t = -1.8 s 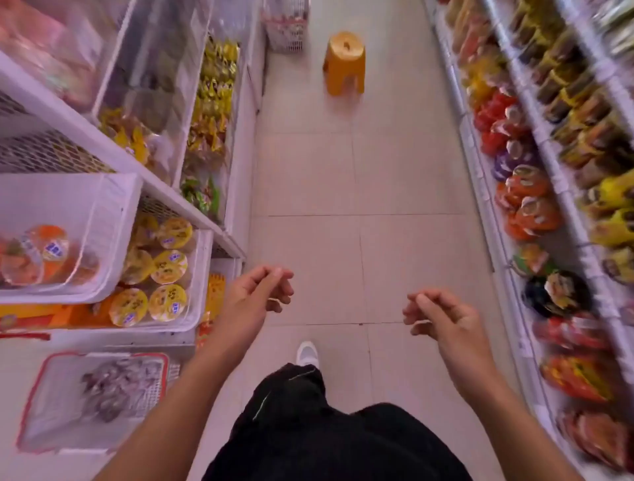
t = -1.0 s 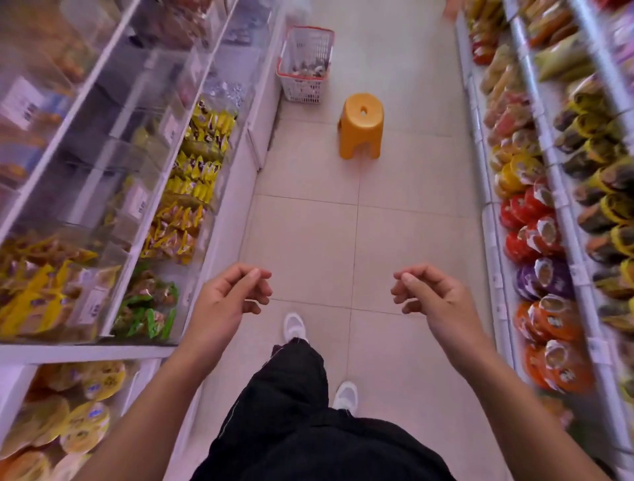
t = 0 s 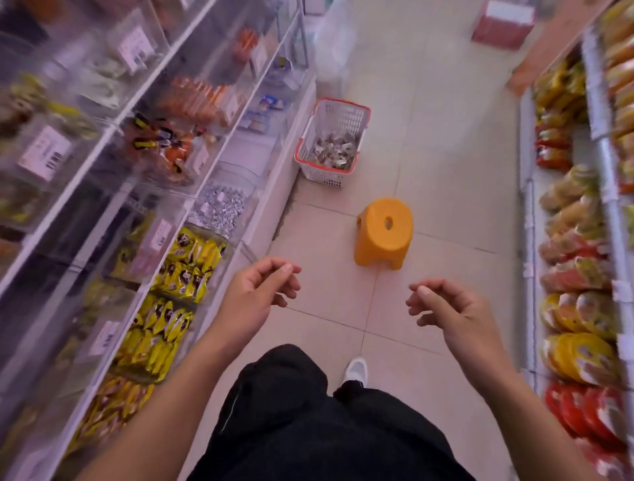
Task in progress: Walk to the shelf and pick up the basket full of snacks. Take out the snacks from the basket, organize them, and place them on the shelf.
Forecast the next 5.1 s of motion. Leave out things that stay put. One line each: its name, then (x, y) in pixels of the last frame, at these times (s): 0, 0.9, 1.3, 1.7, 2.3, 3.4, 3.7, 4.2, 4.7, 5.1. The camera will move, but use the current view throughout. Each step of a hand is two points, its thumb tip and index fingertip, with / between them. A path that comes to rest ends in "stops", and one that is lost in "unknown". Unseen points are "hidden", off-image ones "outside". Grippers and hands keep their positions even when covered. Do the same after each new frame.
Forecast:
white shopping basket with red handles: (334, 142) (334, 142) (334, 142) (334, 142) (334, 138) (314, 196) (310, 203) stops
left hand: (286, 270)/(298, 273) (297, 49)/(304, 50) (245, 46)/(254, 41) (255, 41)/(262, 37) (315, 131)/(319, 134) (288, 217)/(292, 221) (279, 227)/(286, 235) (283, 234)/(279, 240) (276, 152)/(268, 151) (266, 165)/(264, 165)
right hand: (423, 290)/(412, 288) (388, 74)/(381, 74) (320, 26)/(315, 28) (308, 24)/(305, 26) (333, 130)/(332, 133) (308, 152)/(307, 145) (307, 152)/(314, 154) (304, 155)/(311, 157) (289, 148)/(281, 145) (275, 144)/(272, 148)

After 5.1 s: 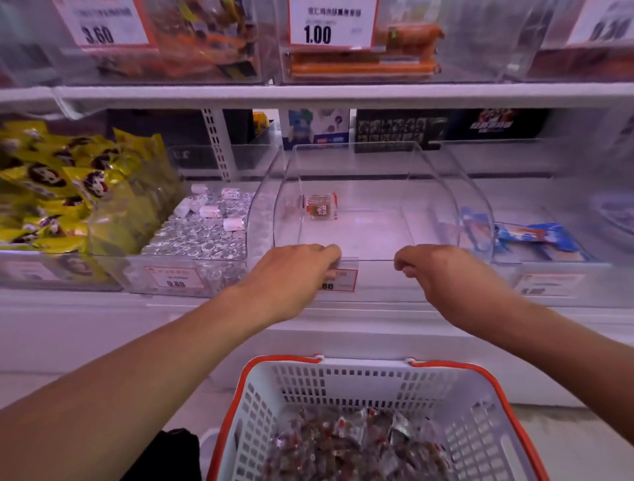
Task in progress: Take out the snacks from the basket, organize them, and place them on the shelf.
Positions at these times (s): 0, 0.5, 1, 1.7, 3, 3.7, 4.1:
clear plastic bin with 10.80 price tag: (365, 220) (371, 240) (368, 248) stops
bunch of clear-wrapped brown snacks: hidden hidden hidden hidden outside outside (350, 463)
left hand: (333, 269)/(332, 265) (339, 295)/(342, 286) (337, 420)/(315, 410) outside outside outside (332, 452)/(339, 458)
right hand: (413, 268)/(396, 265) (422, 291)/(407, 290) (375, 467)/(374, 442) outside/(379, 471) outside outside outside/(361, 460)

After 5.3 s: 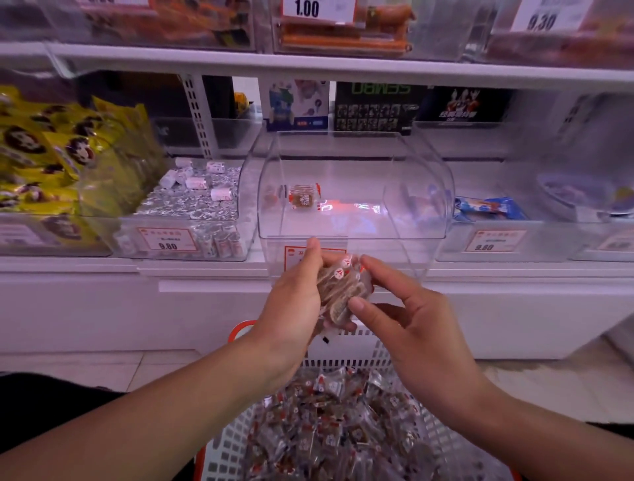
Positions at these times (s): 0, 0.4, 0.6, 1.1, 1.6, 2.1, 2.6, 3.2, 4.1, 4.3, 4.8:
bunch of clear-wrapped brown snacks: (342, 291) (345, 290) (344, 282) (299, 198) (298, 201) (291, 201) (295, 207) stops
bunch of clear-wrapped brown snacks: hidden hidden hidden hidden hidden hidden hidden hidden (350, 407) (333, 401) (325, 308)
left hand: (321, 237)/(358, 268) (305, 220)/(333, 254) (312, 192)/(339, 235) (270, 214)/(250, 224) (261, 209)/(249, 222) (259, 210)/(248, 222) (263, 345)/(239, 351) outside/(276, 453) outside/(286, 480) (311, 413)/(308, 413) (313, 314)/(348, 327)
right hand: (351, 302)/(353, 258) (350, 309)/(356, 242) (345, 306)/(337, 249) (299, 210)/(305, 201) (299, 211)/(317, 185) (288, 212)/(309, 190) (296, 290)/(304, 297) (335, 480)/(351, 462) (355, 412)/(358, 395) (351, 393)/(351, 392) (358, 318)/(348, 288)

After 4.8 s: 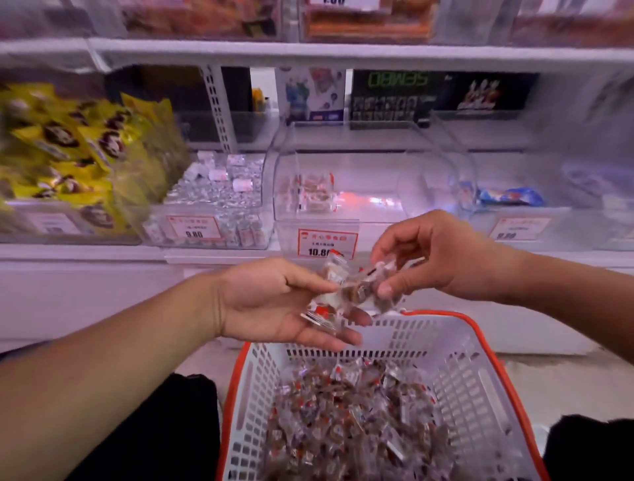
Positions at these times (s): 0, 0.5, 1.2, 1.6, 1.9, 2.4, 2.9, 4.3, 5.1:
bunch of clear-wrapped brown snacks: (352, 288) (378, 277) (367, 285) (323, 186) (314, 203) (313, 201) (312, 200) hidden (317, 204)
bunch of clear-wrapped brown snacks: hidden hidden hidden hidden hidden hidden hidden (352, 444) (382, 284)
left hand: (341, 292)/(374, 306) (377, 271)/(398, 287) (358, 323)/(372, 281) (292, 189)/(274, 201) (284, 205)/(275, 213) (284, 203)/(278, 210) (289, 200)/(273, 208) (317, 447)/(304, 460) (368, 294)/(374, 282)
right hand: (384, 296)/(374, 269) (405, 266)/(397, 243) (367, 304)/(351, 258) (334, 192)/(342, 180) (313, 214)/(323, 203) (310, 212)/(321, 201) (310, 203)/(325, 195) (369, 440)/(372, 436) (413, 281)/(393, 273)

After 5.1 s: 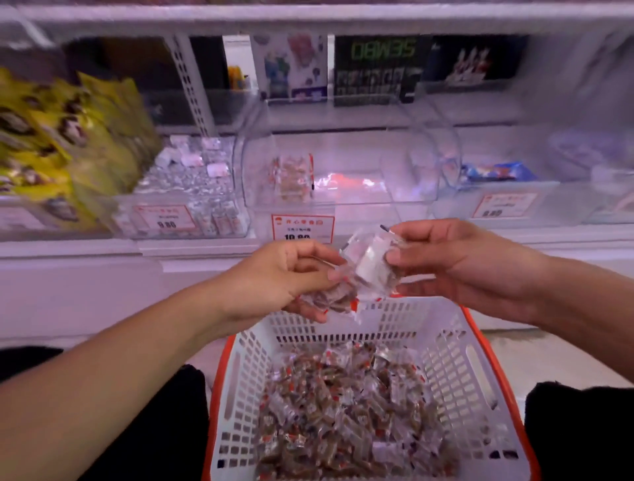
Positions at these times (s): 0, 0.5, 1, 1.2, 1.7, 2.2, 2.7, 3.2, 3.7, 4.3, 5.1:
bunch of clear-wrapped brown snacks: (359, 270) (362, 253) (352, 241) (350, 240) (356, 241) (351, 226) (284, 174) (281, 189) (282, 192) (286, 202) (286, 202)
left hand: (344, 280)/(351, 267) (347, 253)/(353, 244) (323, 231)/(334, 225) (342, 228)/(326, 231) (339, 234)/(340, 215) (346, 208)/(355, 217) (258, 174)/(234, 202) (248, 179)/(229, 201) (247, 178)/(238, 201) (225, 257)/(219, 266) (285, 443)/(295, 409)
right hand: (390, 265)/(371, 257) (385, 246)/(380, 241) (383, 249)/(390, 250) (371, 257)/(380, 253) (355, 255)/(365, 204) (349, 255)/(351, 208) (293, 190)/(293, 173) (282, 200)/(294, 192) (292, 210)/(291, 184) (280, 152)/(278, 155) (336, 438)/(346, 413)

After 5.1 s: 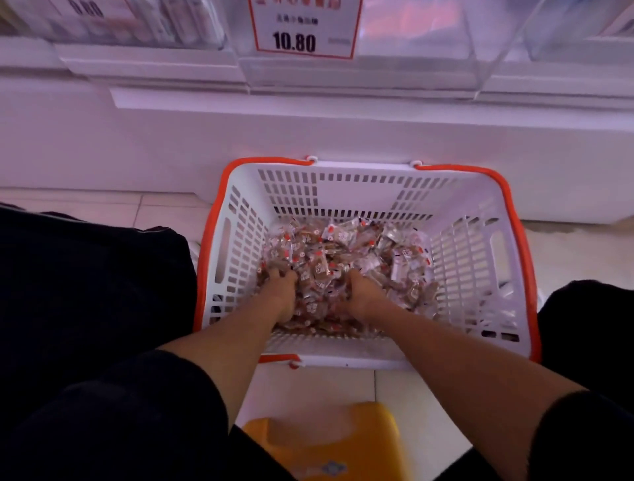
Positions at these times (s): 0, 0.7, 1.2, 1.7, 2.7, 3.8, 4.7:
bunch of clear-wrapped brown snacks: hidden (340, 265) (357, 273) (342, 262) (385, 47) outside outside
left hand: (281, 307)/(292, 279) (274, 289)/(276, 285) (270, 312)/(275, 296) (255, 324)/(267, 300) (436, 52)/(429, 101) outside outside
right hand: (331, 307)/(344, 287) (337, 277)/(338, 261) (350, 274)/(360, 257) (346, 276)/(344, 259) (407, 92)/outside outside (283, 14)/outside

